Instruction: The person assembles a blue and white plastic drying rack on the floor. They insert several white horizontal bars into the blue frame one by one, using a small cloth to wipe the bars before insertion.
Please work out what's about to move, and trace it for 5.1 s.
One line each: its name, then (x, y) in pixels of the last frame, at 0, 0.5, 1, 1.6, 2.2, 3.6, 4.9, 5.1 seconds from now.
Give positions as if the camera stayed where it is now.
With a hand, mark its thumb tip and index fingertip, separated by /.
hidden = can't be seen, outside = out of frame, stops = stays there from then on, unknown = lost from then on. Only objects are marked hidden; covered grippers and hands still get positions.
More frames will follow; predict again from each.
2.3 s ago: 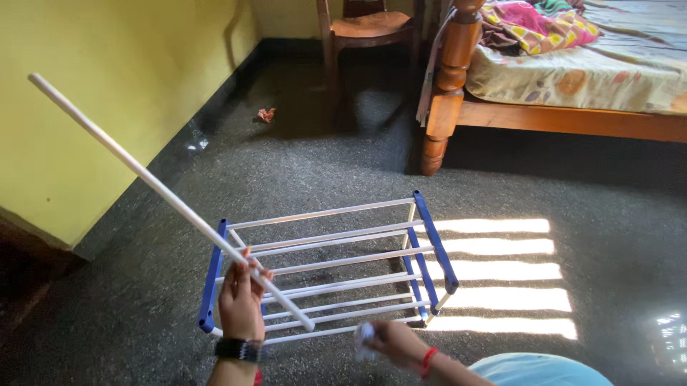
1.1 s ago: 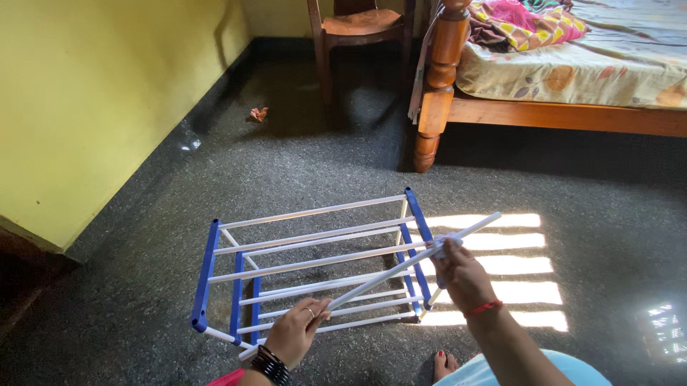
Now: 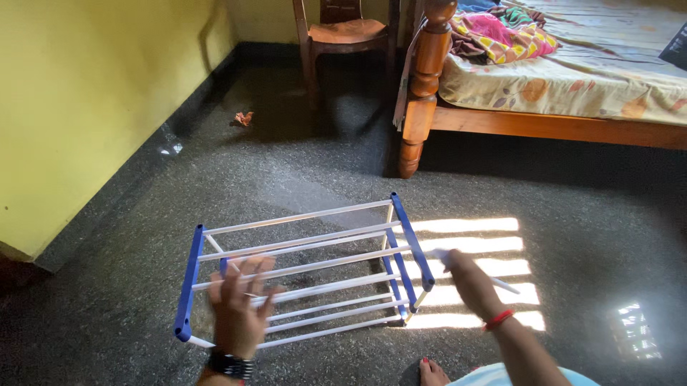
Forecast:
blue and white plastic rack: (305, 272) (310, 275) (309, 283) (307, 279) (310, 277) (285, 284) stops
white plastic rod: (392, 238) (411, 260) (406, 273) (410, 279) (412, 270) stops
white plastic rod: (304, 268) (304, 268) (304, 268) (304, 268) (304, 268) (279, 283) stops
small pale cloth: (442, 257) (440, 291) hidden hidden (466, 246) hidden hidden hidden
left hand: (277, 286)/(266, 261) (216, 305)/(179, 296) (218, 329)/(184, 311) (218, 322)/(188, 303) (180, 329)/(172, 298) (314, 277)/(320, 279) stops
right hand: (446, 257)/(437, 264) (440, 291)/(438, 283) (424, 295)/(428, 302) (421, 308)/(427, 309) (456, 252)/(456, 245) (388, 268)/(385, 272) (383, 269)/(381, 277) (384, 272)/(381, 279)

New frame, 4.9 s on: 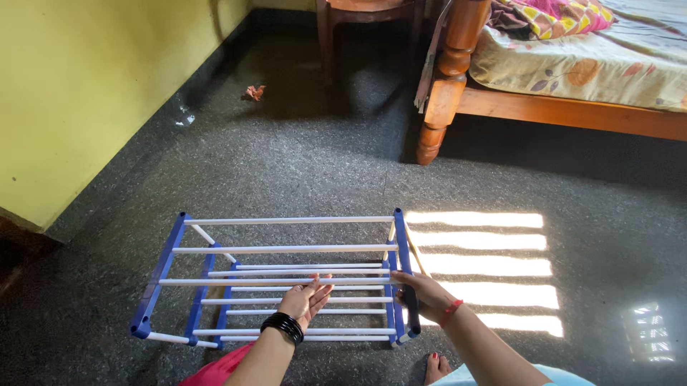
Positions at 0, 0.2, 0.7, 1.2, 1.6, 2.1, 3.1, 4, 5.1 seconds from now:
blue and white plastic rack: (286, 280) (285, 278) (284, 277) (284, 278) (285, 278) (308, 276) (332, 272) (343, 263) (329, 272)
white plastic rod: (277, 282) (278, 278) (275, 277) (274, 278) (275, 278) (302, 275) (331, 271) (340, 267) (324, 272)
left hand: (315, 278)/(322, 278) (313, 275)/(319, 276) (311, 273)/(317, 275) (311, 273)/(319, 275) (314, 274)/(323, 276) (289, 283)/(289, 286) (205, 298)/(191, 288) stops
right hand: (394, 274)/(391, 282) (395, 278)/(391, 285) (388, 280)/(387, 283) (384, 279)/(388, 279) (385, 279)/(390, 278) (415, 266)/(418, 270) (274, 284)/(269, 273) (220, 290)/(207, 278) (276, 285)/(280, 280)

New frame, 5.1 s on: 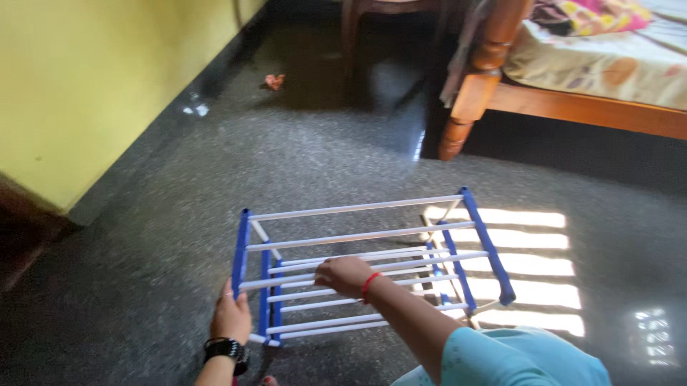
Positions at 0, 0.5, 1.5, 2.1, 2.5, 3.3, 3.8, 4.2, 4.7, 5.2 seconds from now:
blue and white plastic rack: (365, 270) (359, 272) (359, 288) (358, 279) (358, 278) (356, 279) (353, 277) (353, 276) (354, 277) (364, 278)
white plastic rod: (363, 270) (359, 269) (351, 271) (343, 270) (344, 270) (344, 270) (341, 272) (341, 272) (341, 272) (310, 268)
left hand: (242, 293)/(228, 278) (239, 298)/(225, 281) (331, 275)/(345, 283) (317, 268)/(324, 267) (317, 267)/(323, 267) (315, 269)/(321, 268) (312, 271)/(319, 269) (312, 272)/(318, 271) (311, 272)/(317, 271) (274, 263)/(281, 266)
right hand: (315, 282)/(318, 277) (308, 278)/(320, 273) (497, 263)/(511, 243) (478, 259)/(470, 252) (478, 258)/(474, 253) (477, 259)/(478, 243) (469, 252)/(469, 263) (467, 252)/(471, 260) (465, 251)/(472, 261) (475, 246)/(471, 259)

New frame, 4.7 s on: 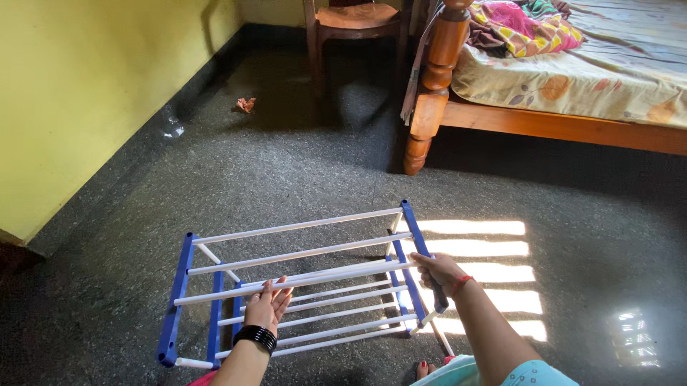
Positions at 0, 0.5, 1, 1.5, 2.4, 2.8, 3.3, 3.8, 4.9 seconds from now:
blue and white plastic rack: (302, 285) (307, 285) (315, 293) stops
white plastic rod: (297, 282) (268, 280) (270, 283) (270, 300) (292, 304) (275, 296) (247, 289) (296, 298) (220, 282)
small pale cloth: hidden hidden (452, 250) (413, 277) hidden hidden hidden hidden hidden
left hand: (267, 283)/(275, 282) (231, 277)/(239, 280) (243, 279)/(252, 276) (255, 297)/(268, 293) (261, 299)/(270, 294) (232, 294)/(245, 287) (202, 289)/(214, 280) (257, 296)/(272, 291) (191, 285)/(199, 263)
right hand: (412, 255)/(419, 265) (422, 251)/(421, 263) (455, 237)/(450, 232) (421, 276)/(404, 258) (328, 320)/(321, 304) (351, 310)/(344, 292) (385, 301)/(377, 283) (347, 312)/(339, 290) (379, 297)/(372, 284)

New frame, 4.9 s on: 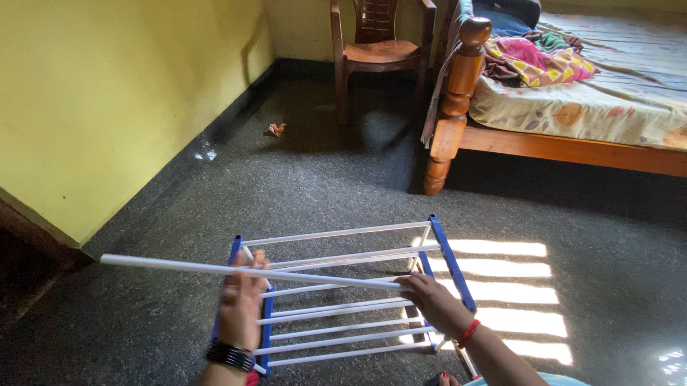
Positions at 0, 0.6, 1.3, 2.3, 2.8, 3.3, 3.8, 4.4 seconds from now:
white plastic rod: (263, 273) (277, 208) (397, 254) (413, 300) (419, 301) (442, 284) (429, 260) (335, 279)
small pale cloth: hidden (382, 304) (393, 288) (498, 253) (530, 244) (475, 244) (423, 270) (420, 280)
left hand: (242, 273)/(246, 257) (331, 297)/(340, 278) (378, 343)/(387, 333) (343, 344)/(351, 336) (339, 352)/(351, 354) (366, 363)/(386, 371) (378, 347)/(393, 343) (351, 303)/(358, 286)
right hand: (401, 297)/(394, 286) (378, 300)/(366, 292) (403, 278)/(386, 266) (514, 240)/(503, 235) (551, 233)/(533, 222) (494, 233)/(475, 222) (433, 257)/(415, 251) (366, 323)/(359, 320)

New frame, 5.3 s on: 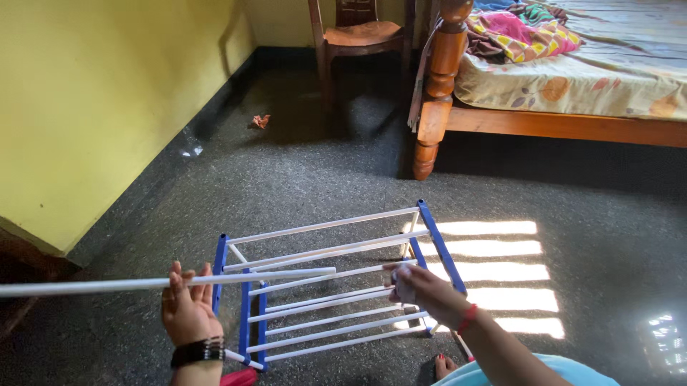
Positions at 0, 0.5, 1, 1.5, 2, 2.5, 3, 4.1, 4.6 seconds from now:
blue and white plastic rack: (331, 283) (331, 283) (331, 283) (331, 283) (331, 283) (331, 283) (331, 283) (316, 288) (312, 291)
white plastic rod: (161, 283) (269, 259) (377, 285) (378, 286) (368, 298) (356, 323) (308, 285) (447, 280) (438, 291)
small pale cloth: (401, 283) (400, 279) (383, 277) (388, 277) (441, 241) (472, 260) (429, 310) hidden hidden
left hand: (182, 273)/(190, 264) (288, 293)/(296, 280) (353, 325)/(350, 309) (356, 323)/(353, 309) (345, 326)/(346, 312) (348, 331)/(351, 319) (320, 291)/(328, 279) (216, 304)/(182, 301) (221, 316)/(206, 294)
right hand: (402, 271)/(386, 271) (415, 258)/(379, 258) (389, 280)/(372, 256) (388, 278)/(377, 266) (446, 240)/(433, 227) (462, 252)/(453, 251) (421, 322)/(418, 313) (473, 320)/(468, 308) (467, 345)/(464, 340)

